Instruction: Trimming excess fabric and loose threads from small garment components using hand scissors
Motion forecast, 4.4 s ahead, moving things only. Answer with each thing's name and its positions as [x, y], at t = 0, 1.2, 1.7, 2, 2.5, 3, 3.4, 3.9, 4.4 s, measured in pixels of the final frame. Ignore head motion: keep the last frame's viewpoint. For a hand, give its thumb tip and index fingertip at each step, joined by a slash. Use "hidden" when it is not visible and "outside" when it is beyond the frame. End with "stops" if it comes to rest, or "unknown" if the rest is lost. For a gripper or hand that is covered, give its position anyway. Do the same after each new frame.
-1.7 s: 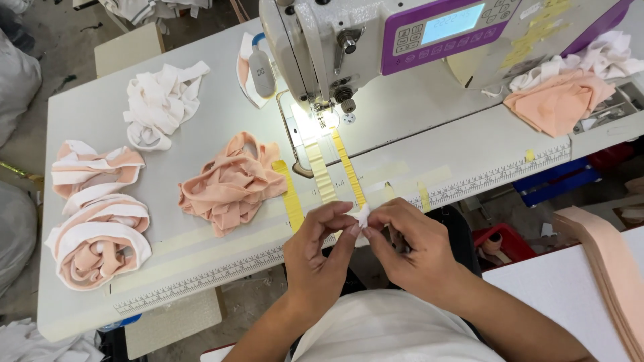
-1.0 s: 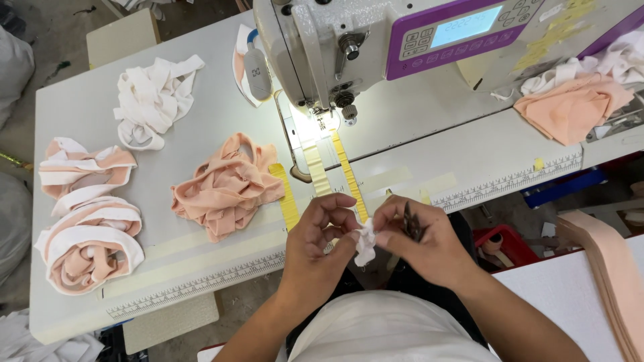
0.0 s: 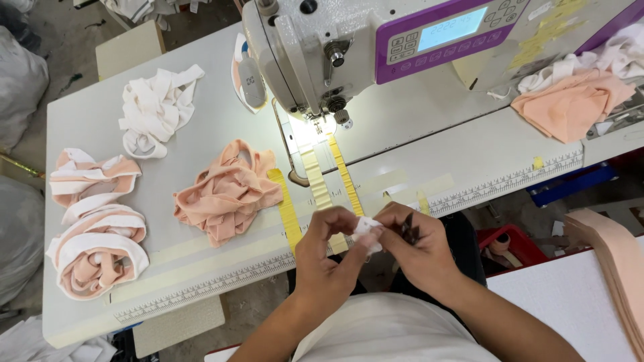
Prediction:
small white fabric piece: [366, 233] [382, 250] [372, 242] [369, 241] [378, 243] [368, 242] [368, 244] [363, 236] [369, 241]
black thread snips: [409, 230] [408, 218] [427, 223] [415, 215] [419, 216] [412, 246] [411, 240] [408, 225] [421, 229]
left hand: [363, 231]/[355, 224] [377, 245]/[372, 241] [362, 229]/[360, 233] [363, 234]/[357, 232] [369, 239]/[359, 224] [360, 232]/[368, 225] [362, 231]/[364, 224] [350, 223]/[349, 221] [361, 232]/[357, 229]
right hand: [372, 228]/[373, 237] [379, 228]/[375, 224] [382, 234]/[384, 242] [379, 235]/[371, 214] [377, 230]/[381, 237] [369, 243]/[370, 224] [378, 232]/[376, 222] [375, 222]/[380, 232] [373, 230]/[380, 235]

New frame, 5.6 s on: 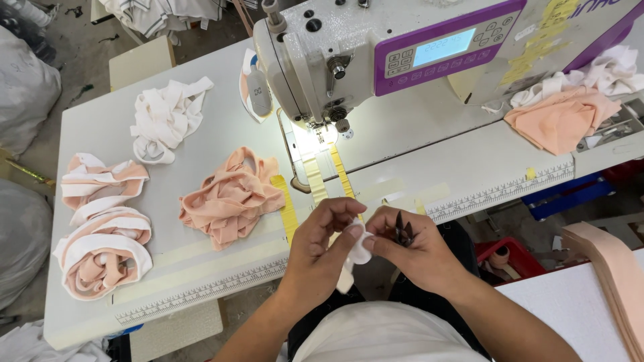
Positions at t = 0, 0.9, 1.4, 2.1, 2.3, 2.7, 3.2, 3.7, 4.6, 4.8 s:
small white fabric piece: [357, 249] [369, 241] [376, 243] [365, 233] [370, 233] [372, 232] [371, 233] [372, 242] [373, 238] [368, 240]
black thread snips: [402, 230] [418, 231] [420, 228] [397, 265] [384, 253] [382, 251] [383, 251] [399, 258] [428, 209] [409, 233]
left hand: [356, 228]/[360, 211] [362, 240]/[364, 235] [366, 238]/[368, 235] [351, 228]/[357, 234] [358, 235]/[363, 239] [360, 239]/[365, 242] [358, 236]/[364, 240] [361, 238]/[367, 243] [366, 227]/[368, 222] [365, 230]/[368, 222]
right hand: [365, 240]/[371, 244] [382, 241]/[376, 241] [385, 239]/[384, 244] [390, 273]/[375, 261] [382, 258]/[372, 270] [384, 255]/[375, 271] [382, 259]/[375, 273] [391, 246]/[381, 250] [392, 224]/[394, 216] [378, 237]/[374, 206]

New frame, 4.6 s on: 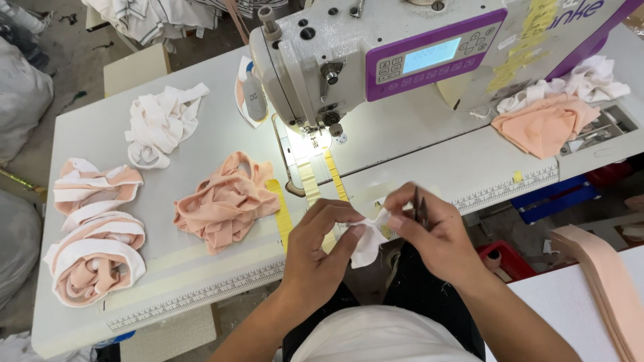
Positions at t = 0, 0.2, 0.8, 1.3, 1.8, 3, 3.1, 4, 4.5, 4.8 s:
black thread snips: [420, 210] [402, 233] [408, 221] [406, 228] [403, 241] [370, 251] [372, 253] [405, 238] [400, 233] [376, 257]
left hand: [360, 228]/[362, 224] [359, 231]/[362, 223] [350, 217]/[356, 214] [357, 232]/[362, 226] [361, 235]/[361, 239] [350, 240]/[356, 241] [352, 241]/[358, 242] [358, 238]/[361, 245] [355, 239]/[355, 240] [353, 239]/[354, 237]
right hand: [385, 225]/[388, 217] [372, 238]/[367, 208] [375, 231]/[376, 237] [379, 228]/[370, 236] [373, 238]/[369, 244] [373, 256]/[365, 275] [375, 252]/[368, 275] [375, 238]/[379, 247] [376, 234]/[380, 246] [380, 262]/[366, 270]

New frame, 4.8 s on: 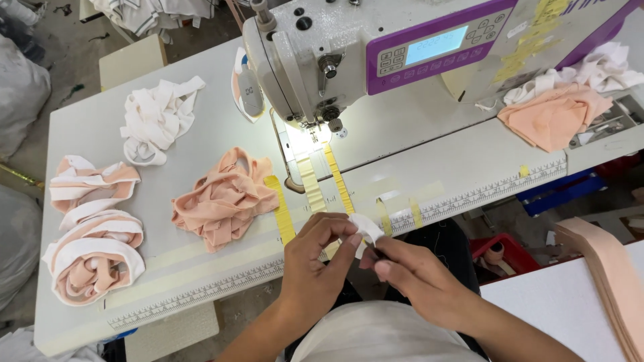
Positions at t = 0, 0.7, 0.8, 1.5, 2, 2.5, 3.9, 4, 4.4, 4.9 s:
small white fabric piece: [365, 230] [369, 232] [368, 234] [371, 245] [367, 252] [356, 243] [364, 241] [364, 240] [363, 242] [362, 246]
black thread snips: [377, 254] [378, 246] [381, 247] [404, 252] [397, 260] [389, 268] [371, 252] [371, 252] [372, 252] [391, 259]
left hand: [354, 237]/[355, 235] [359, 244]/[361, 245] [362, 247]/[364, 247] [368, 249]/[361, 244] [364, 245]/[364, 245] [346, 233]/[348, 239] [350, 242]/[356, 247] [350, 242]/[355, 246] [349, 243]/[354, 248] [347, 242]/[351, 243]
right hand: [382, 260]/[368, 268] [380, 250]/[371, 272] [387, 238]/[381, 267] [375, 250]/[384, 260] [379, 255]/[371, 254] [387, 270]/[371, 258] [376, 254]/[376, 276] [377, 255]/[369, 272] [377, 257]/[370, 276] [398, 245]/[378, 263]

